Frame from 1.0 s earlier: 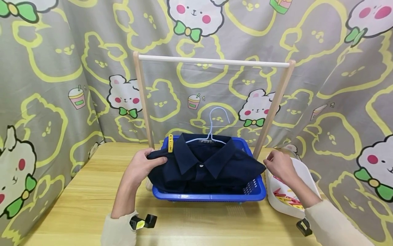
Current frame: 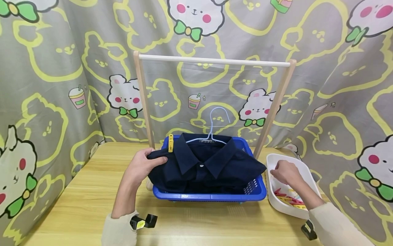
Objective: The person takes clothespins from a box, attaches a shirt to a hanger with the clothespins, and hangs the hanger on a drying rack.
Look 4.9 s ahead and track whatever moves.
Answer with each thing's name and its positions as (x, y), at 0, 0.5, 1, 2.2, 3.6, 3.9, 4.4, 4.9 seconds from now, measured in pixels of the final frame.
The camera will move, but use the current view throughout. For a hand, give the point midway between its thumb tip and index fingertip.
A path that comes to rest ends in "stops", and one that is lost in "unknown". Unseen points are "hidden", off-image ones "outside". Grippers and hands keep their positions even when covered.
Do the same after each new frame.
right hand: (277, 173) (281, 173) (281, 174) (282, 180) (280, 178) stops

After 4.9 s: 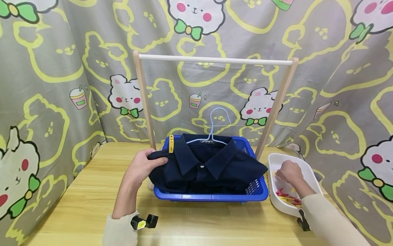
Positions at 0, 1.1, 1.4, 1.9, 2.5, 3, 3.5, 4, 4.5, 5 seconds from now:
red clothespin: hidden (276, 154) (275, 152) (268, 151) (260, 149) (258, 146) (252, 145) (247, 144) (241, 144) (241, 145)
right hand: (283, 175) (276, 159) (275, 156) (267, 154) (258, 149) (257, 140) (254, 138) (250, 137) (245, 137) (244, 139)

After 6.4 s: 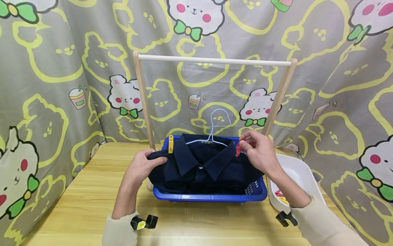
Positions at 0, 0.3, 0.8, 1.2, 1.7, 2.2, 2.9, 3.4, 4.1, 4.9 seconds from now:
right hand: (242, 142) (241, 143) (240, 142) (239, 141) (239, 141) (238, 139) (247, 130) (264, 116) (282, 106) (276, 109)

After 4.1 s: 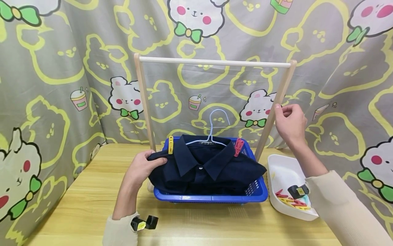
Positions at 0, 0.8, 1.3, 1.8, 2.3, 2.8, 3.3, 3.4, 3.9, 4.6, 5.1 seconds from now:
navy collared shirt: (206, 170) (206, 170) (206, 170) (206, 170) (206, 170) (205, 170) (206, 169) (206, 169) (206, 167) (202, 157) (203, 151)
light blue wire hanger: (210, 135) (210, 136) (210, 136) (210, 136) (210, 135) (209, 135) (210, 133) (209, 133) (210, 130) (208, 111) (210, 100)
red clothespin: (239, 148) (239, 148) (239, 148) (239, 148) (239, 148) (238, 147) (238, 146) (238, 145) (238, 143) (236, 123) (238, 113)
yellow clothespin: (171, 145) (171, 145) (171, 145) (171, 145) (171, 145) (170, 145) (170, 144) (170, 144) (170, 140) (167, 121) (168, 111)
left hand: (164, 162) (164, 162) (164, 162) (164, 162) (164, 162) (162, 162) (163, 161) (163, 160) (163, 157) (159, 138) (159, 129)
right hand: (281, 107) (276, 110) (274, 113) stops

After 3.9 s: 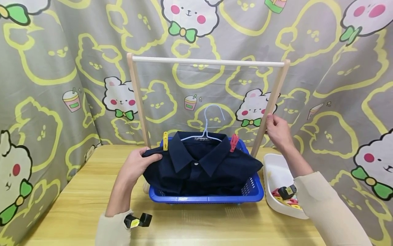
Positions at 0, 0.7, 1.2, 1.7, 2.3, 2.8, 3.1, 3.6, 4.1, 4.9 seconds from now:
navy collared shirt: (202, 168) (198, 158) (199, 152) (201, 147) (202, 141) (203, 137) (204, 138) (206, 140) (207, 146) (207, 147)
light blue wire hanger: (206, 131) (203, 111) (205, 101) (209, 92) (210, 78) (212, 72) (213, 73) (216, 76) (218, 87) (218, 87)
red clothespin: (234, 143) (232, 123) (233, 113) (237, 105) (240, 92) (239, 85) (239, 87) (241, 87) (241, 97) (239, 96)
yellow clothespin: (165, 141) (162, 122) (162, 111) (164, 102) (163, 89) (166, 82) (169, 84) (173, 87) (178, 98) (178, 100)
left hand: (158, 158) (153, 139) (154, 130) (155, 119) (155, 107) (158, 100) (160, 101) (164, 104) (167, 115) (168, 117)

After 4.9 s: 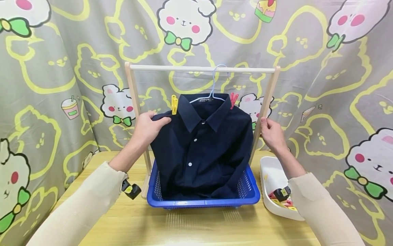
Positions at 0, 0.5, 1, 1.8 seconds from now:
left hand: (164, 121) (167, 126) (165, 127) (158, 126)

